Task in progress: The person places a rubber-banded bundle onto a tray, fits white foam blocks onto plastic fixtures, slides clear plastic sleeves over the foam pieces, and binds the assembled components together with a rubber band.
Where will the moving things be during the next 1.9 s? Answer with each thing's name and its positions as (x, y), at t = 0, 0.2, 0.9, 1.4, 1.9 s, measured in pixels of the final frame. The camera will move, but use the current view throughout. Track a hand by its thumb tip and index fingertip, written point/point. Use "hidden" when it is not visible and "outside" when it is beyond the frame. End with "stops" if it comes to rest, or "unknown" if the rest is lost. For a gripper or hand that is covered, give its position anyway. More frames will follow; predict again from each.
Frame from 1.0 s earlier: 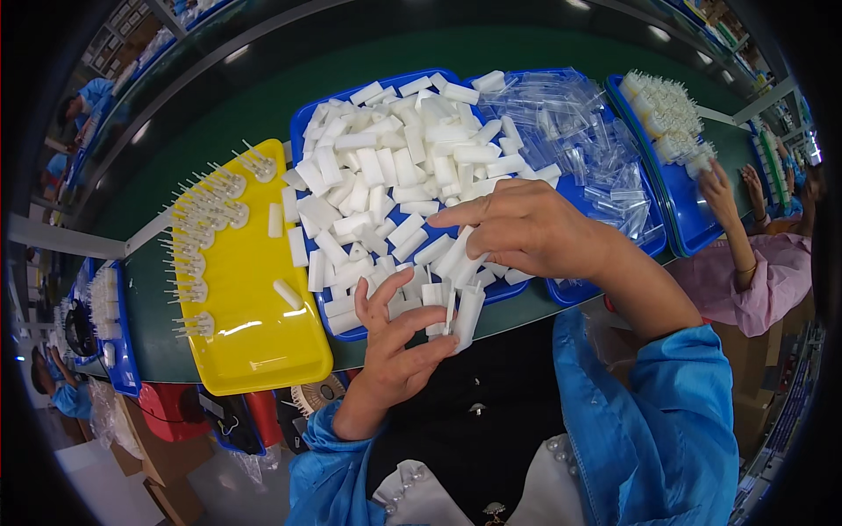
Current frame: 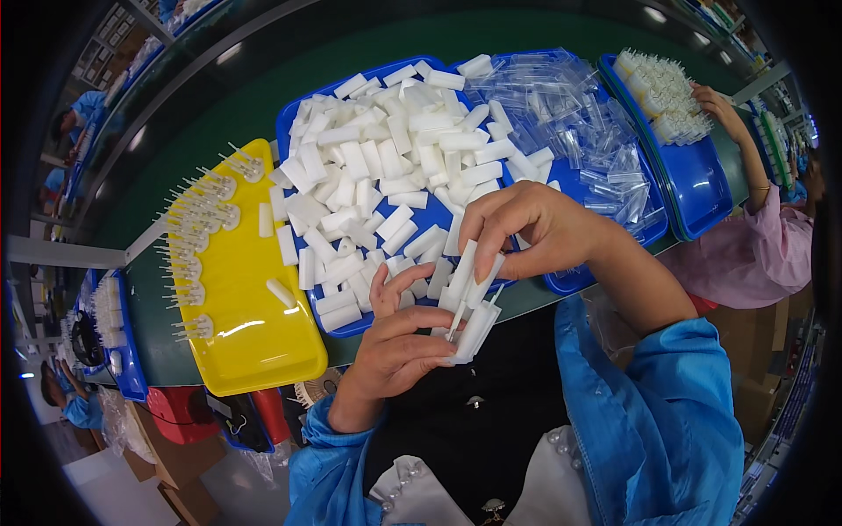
pair of white foam blocks: (470, 279) (472, 275) (470, 271) (464, 287) (452, 296)
left hand: (458, 370)/(454, 353) (461, 370)/(456, 353) (457, 360)/(452, 347) (454, 346)/(457, 340) (451, 331)/(461, 328)
right hand: (495, 279)/(483, 280) (495, 272)/(480, 276) (492, 269)/(474, 271) (472, 287)/(464, 285) (461, 292)/(457, 284)

